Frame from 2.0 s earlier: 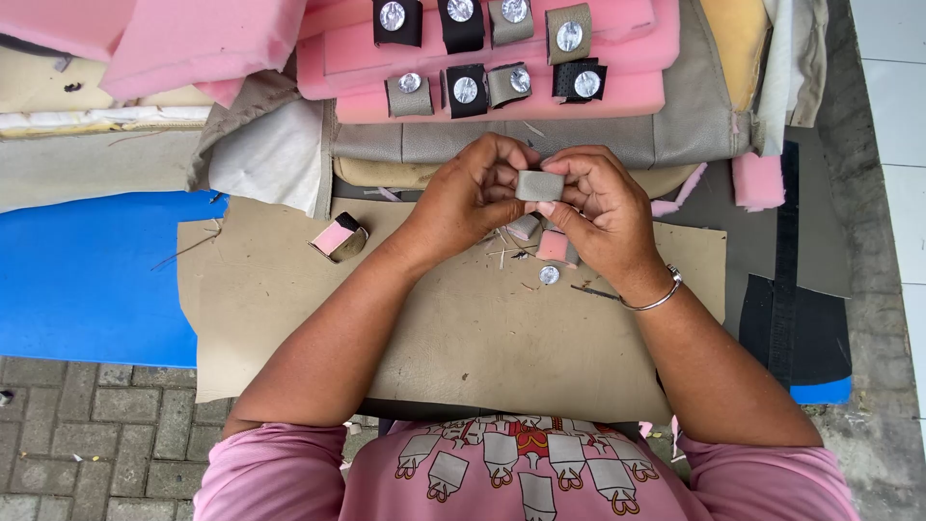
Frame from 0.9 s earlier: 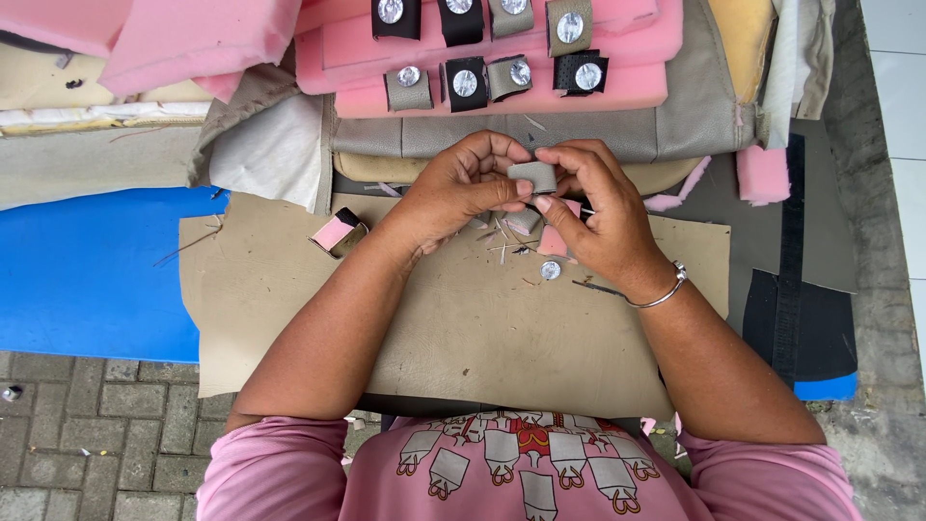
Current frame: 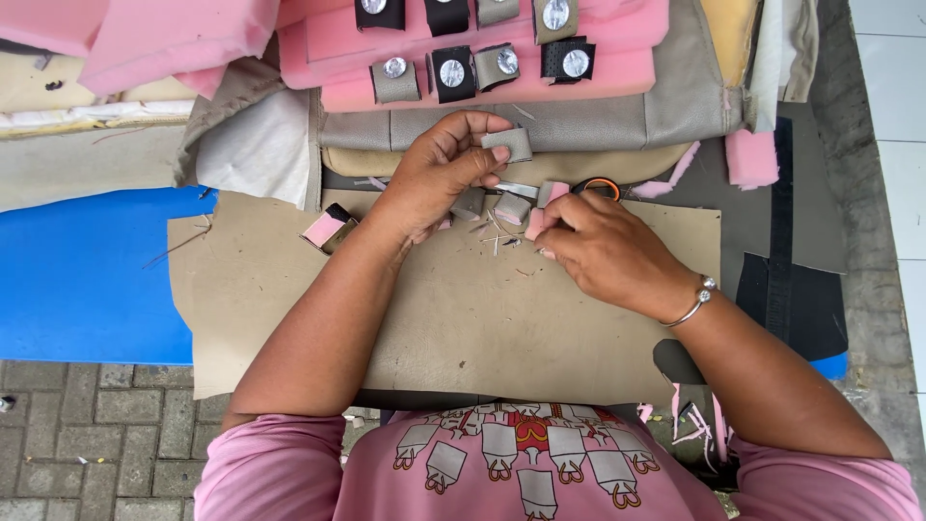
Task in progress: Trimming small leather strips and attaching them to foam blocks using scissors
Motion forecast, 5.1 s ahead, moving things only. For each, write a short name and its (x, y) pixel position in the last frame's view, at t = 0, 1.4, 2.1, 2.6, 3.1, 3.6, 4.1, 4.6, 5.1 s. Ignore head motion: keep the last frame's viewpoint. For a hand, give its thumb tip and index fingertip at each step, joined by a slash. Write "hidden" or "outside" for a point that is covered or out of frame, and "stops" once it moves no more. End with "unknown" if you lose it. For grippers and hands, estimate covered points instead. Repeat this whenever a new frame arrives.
gray leather-wrapped foam block: (506, 146) (504, 145) (506, 144) (500, 160) (488, 157) (504, 151) (514, 169) hidden hidden
round rhinestone button: hidden (518, 142) (530, 131) (507, 149) (493, 151) (504, 148) (513, 169) hidden hidden
black leather block with rhinestone: (569, 62) (569, 62) (569, 62) (569, 62) (569, 62) (569, 62) (569, 62) (570, 67) (517, 130)
left hand: (502, 154)/(501, 127) (524, 160)/(514, 128) (496, 137)/(494, 125) (497, 128)/(502, 148) (495, 117)/(498, 143) (501, 134)/(501, 135) (511, 161)/(507, 142) (519, 203)/(518, 179) (521, 151)/(509, 98)
right hand: (546, 252)/(545, 247) (531, 139)/(521, 137) (545, 130)/(546, 128) (518, 154)/(513, 147) (506, 168)/(500, 159) (501, 161)/(509, 117) (575, 94)/(590, 56) (578, 92)/(597, 46) (548, 130)/(540, 116)

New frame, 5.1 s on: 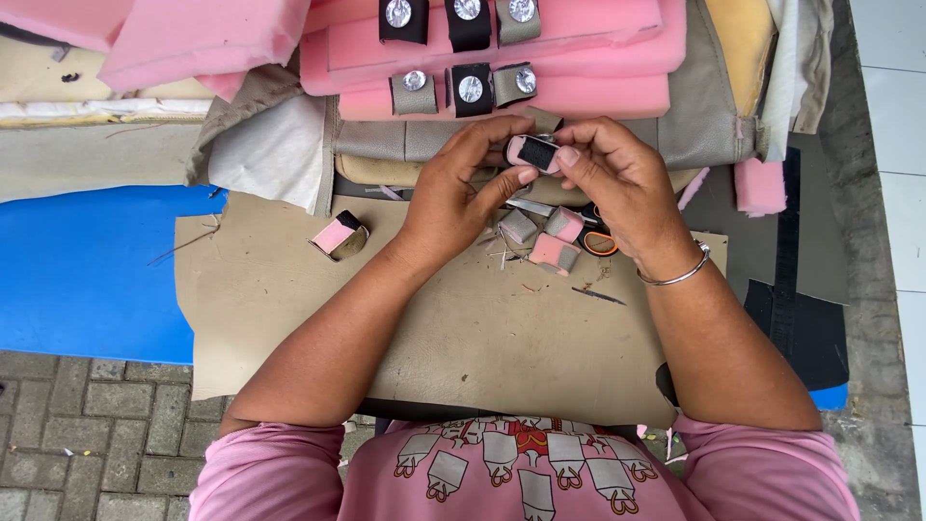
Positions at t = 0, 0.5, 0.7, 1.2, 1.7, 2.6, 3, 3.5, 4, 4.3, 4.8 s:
black leather block with rhinestone: (534, 152) (524, 155) (526, 158) (531, 151) (525, 144) (601, 66) (577, 9) (566, 4) stops
olive leather block with rhinestone: (543, 122) (543, 122) (543, 122) (543, 122) (543, 122) (543, 122) (543, 122) (543, 122) (543, 122) (572, 139) (576, 79)
left hand: (537, 173)/(528, 121) (531, 162)/(521, 125) (534, 172)/(525, 131) (523, 152)/(525, 128) (506, 137)/(519, 126) (496, 134)/(528, 152) (505, 148)/(532, 161) (509, 154)/(533, 166) (504, 148)/(527, 153) (506, 142)/(524, 148) (505, 151)/(522, 153)
right hand: (563, 153)/(556, 139) (555, 158)/(563, 138) (555, 156)/(564, 141) (536, 174)/(560, 112) (549, 177)/(562, 111) (610, 81)/(629, 37) (586, 21)/outside (603, 21)/outside (577, 146)/(576, 59) (584, 163)/(581, 111) (590, 59)/(591, 73)

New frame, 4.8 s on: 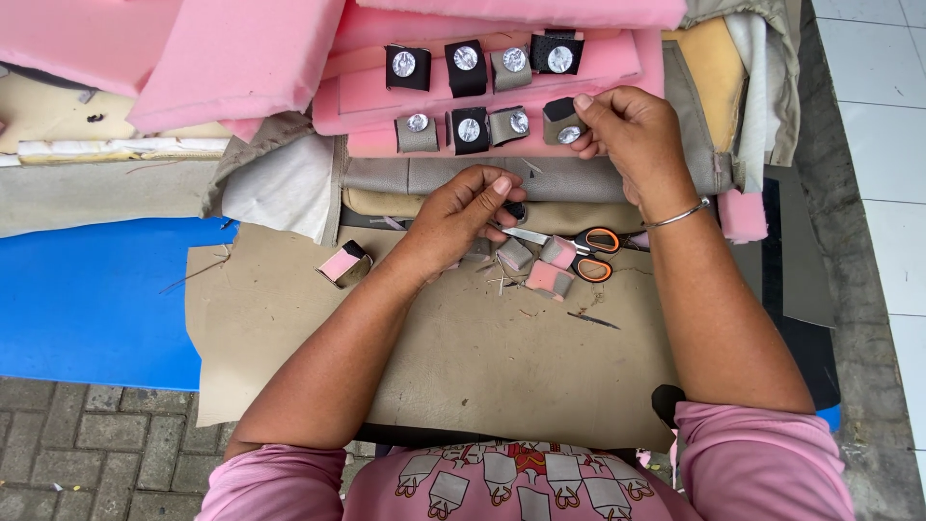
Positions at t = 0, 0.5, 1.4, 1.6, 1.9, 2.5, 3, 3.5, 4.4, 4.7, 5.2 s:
olive leather block with rhinestone: (564, 123) (557, 155) (559, 129) (556, 111) (551, 113) (544, 154) (544, 180) (542, 164) (550, 123) stops
left hand: (503, 183)/(519, 185) (509, 191)/(519, 189) (514, 204)/(516, 182) (518, 210)/(517, 187) (518, 211)/(518, 189) (514, 237)/(519, 200) (518, 236)/(518, 196) (526, 219)/(513, 170) (522, 228)/(522, 187) (521, 228)/(521, 188) (523, 242)/(524, 196)
right hand: (579, 100)/(581, 113) (567, 126)/(588, 109) (568, 126)/(579, 116) (570, 95)/(576, 102) (566, 98)/(579, 104) (548, 135)/(579, 101) (544, 197)/(550, 165) (555, 184)/(553, 130) (558, 141)/(557, 106) (559, 146)/(561, 98) (559, 152)/(568, 89)

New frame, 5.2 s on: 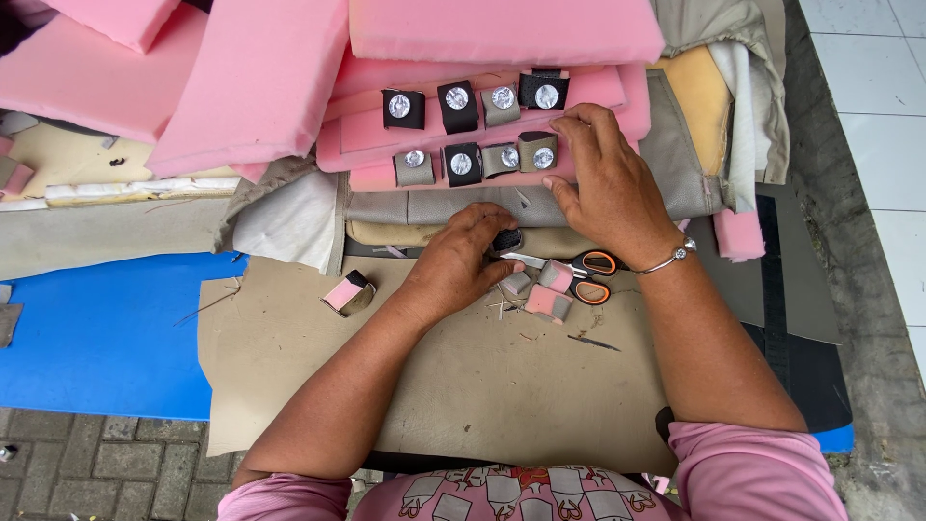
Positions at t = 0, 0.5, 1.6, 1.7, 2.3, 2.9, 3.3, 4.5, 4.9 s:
olive leather block with rhinestone: (538, 153) (540, 159) (545, 154) (545, 154) (548, 152) (570, 155) (573, 203) (573, 203) (570, 214)
gray leather block with rhinestone: (501, 159) (501, 159) (501, 159) (501, 159) (527, 178) (523, 185) (534, 188) (516, 161) (516, 161)
left hand: (519, 268)/(518, 224) (510, 272)/(515, 228) (515, 250)/(513, 198) (514, 252)/(513, 199) (516, 254)/(513, 192) (519, 252)/(510, 186) (524, 246)/(519, 191) (507, 169)/(511, 162) (512, 169)/(511, 161)
right hand: (549, 181)/(554, 123) (547, 186)/(549, 132) (553, 173)/(552, 126) (553, 170)/(549, 131) (558, 160)/(551, 137) (573, 173)/(576, 115) (551, 210)/(545, 170) (542, 198)/(542, 161) (586, 216)/(584, 191)

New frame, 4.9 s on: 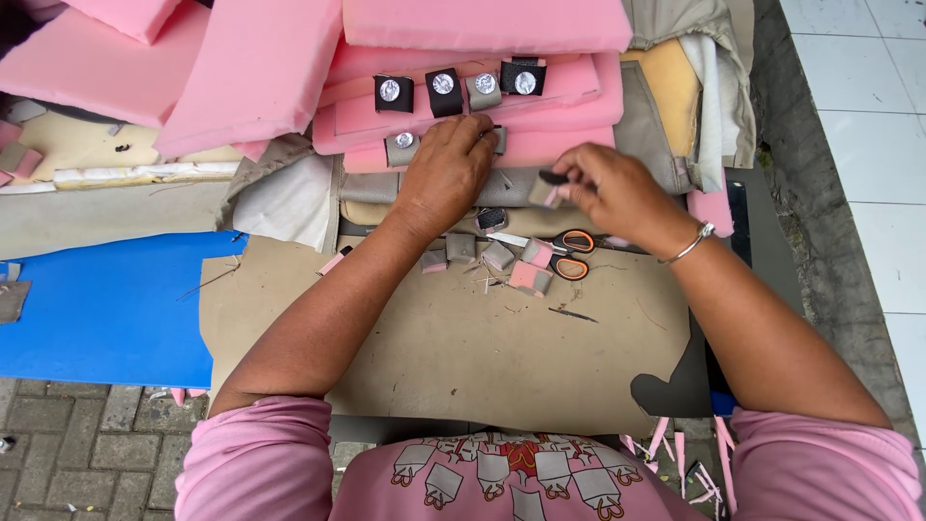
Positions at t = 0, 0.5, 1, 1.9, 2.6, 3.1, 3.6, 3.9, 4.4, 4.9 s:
gray leather-wrapped foam block: (492, 220) (492, 220) (492, 220) (492, 220) (494, 219) (478, 202) (462, 184) (443, 177) (468, 191) (470, 190)
olive leather block with rhinestone: (548, 190) (527, 142) (529, 138) (529, 140) (528, 141) (528, 141) (528, 141) (528, 141) hidden hidden
gray leather block with rhinestone: (498, 140) hidden hidden (503, 143) (490, 177) (490, 191) (483, 183) (474, 170) (473, 156) (472, 141)
left hand: (494, 147)/(493, 140) (500, 149)/(502, 147) (505, 155)/(518, 138) (500, 158)/(499, 136) (486, 221)/(494, 209) (480, 204)/(487, 190) (454, 198)/(458, 183) (442, 197)/(439, 177) (458, 208)/(466, 169) (464, 207)/(466, 161)
right hand: (563, 192)/(561, 168) (537, 168)/(534, 128) (541, 119)/(537, 123) (534, 152)/(533, 110) (521, 217)/(517, 199) (508, 202)/(498, 178) (481, 211)/(482, 167) (481, 187)/(481, 157) (482, 141)/(472, 136) (482, 147)/(476, 138)

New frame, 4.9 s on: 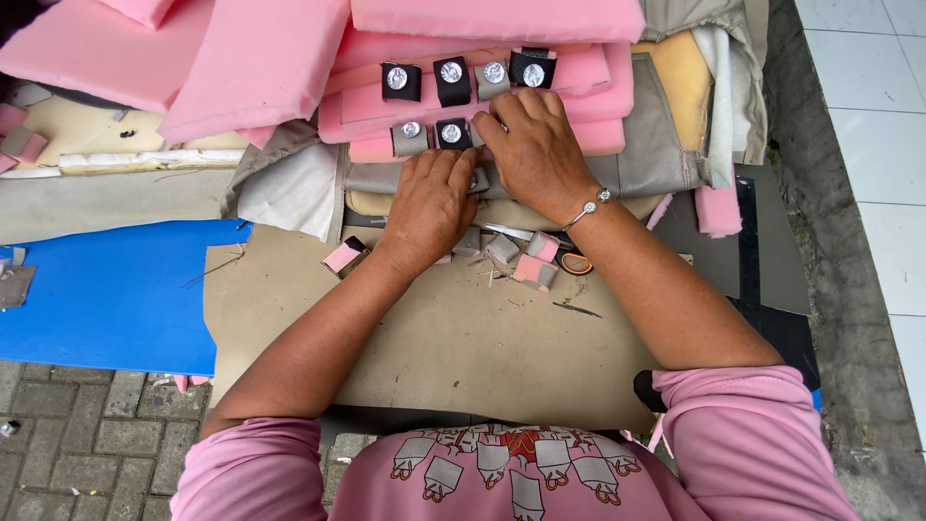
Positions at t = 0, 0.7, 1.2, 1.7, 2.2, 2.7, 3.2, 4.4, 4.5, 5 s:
gray leather-wrapped foam block: (477, 181) (480, 179) (480, 176) (485, 178) (480, 178) (473, 180) (475, 193) (481, 220) stops
olive leather block with rhinestone: hidden (534, 133) (531, 127) (530, 127) (521, 129) (521, 132) (507, 183) (558, 117) (556, 125) (556, 125)
left hand: (471, 197)/(475, 150) (473, 192)/(477, 137) (470, 195)/(478, 141) (480, 197)/(475, 140) (476, 198)/(471, 137) (475, 199)/(477, 138) (474, 201)/(485, 174) (489, 207)/(486, 188) (487, 205)/(488, 189) (495, 205)/(491, 188)
right hand: (491, 136)/(485, 127) (537, 154)/(545, 119) (536, 135)/(545, 106) (538, 144)/(544, 111) (527, 149)/(534, 98) (539, 199)/(539, 192) (524, 233)/(518, 199) (562, 146)/(570, 97) (566, 148)/(572, 89) (542, 160)/(538, 130)

